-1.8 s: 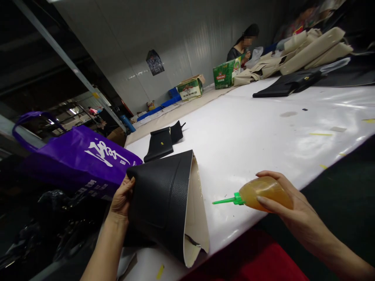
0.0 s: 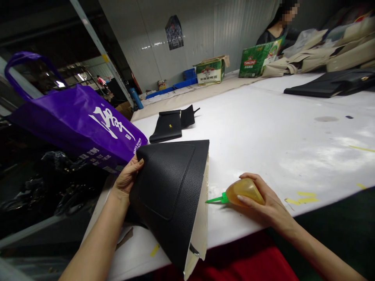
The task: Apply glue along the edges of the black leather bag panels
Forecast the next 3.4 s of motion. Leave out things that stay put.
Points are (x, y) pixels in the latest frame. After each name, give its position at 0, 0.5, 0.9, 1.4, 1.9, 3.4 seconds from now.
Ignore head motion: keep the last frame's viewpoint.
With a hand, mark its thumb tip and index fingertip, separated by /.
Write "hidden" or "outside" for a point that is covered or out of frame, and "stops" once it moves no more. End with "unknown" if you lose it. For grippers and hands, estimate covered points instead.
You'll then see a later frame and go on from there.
glue bottle with green nozzle: (243, 194) (243, 224) (244, 212) (244, 202) (240, 214) (258, 184)
black leather bag panel with stitched pocket: (173, 199) (173, 199) (174, 202) (174, 200) (174, 199) (170, 192)
right hand: (240, 196)/(242, 182) (241, 223)/(238, 201) (241, 216)/(240, 195) (241, 207)/(242, 188) (237, 214)/(234, 194) (257, 180)/(259, 170)

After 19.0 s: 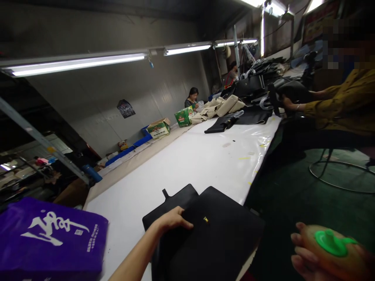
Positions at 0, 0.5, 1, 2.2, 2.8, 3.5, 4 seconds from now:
glue bottle with green nozzle: hidden (293, 220) (205, 205) (204, 181) (215, 197) (208, 202) (208, 200)
black leather bag panel with gold clasp: (211, 234) (164, 215) (163, 247) (151, 217) (156, 219) stops
left hand: (194, 228)/(192, 223) (134, 194)/(138, 191) (136, 223)/(143, 220) (120, 204)/(119, 198) (140, 205)/(140, 200) stops

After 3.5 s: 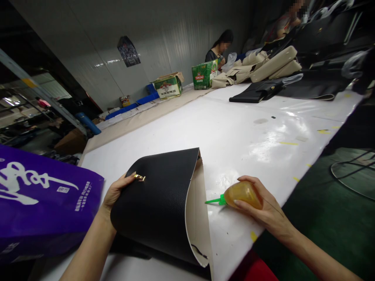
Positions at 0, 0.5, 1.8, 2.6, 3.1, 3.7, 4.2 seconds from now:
glue bottle with green nozzle: (241, 196) (240, 192) (231, 174) (236, 179) (235, 195) (239, 202) (244, 219)
right hand: (237, 199)/(240, 182) (234, 194)/(238, 179) (228, 173)/(231, 164) (233, 178)/(236, 168) (230, 189)/(231, 178) (234, 203)/(235, 188) (239, 215)/(238, 198)

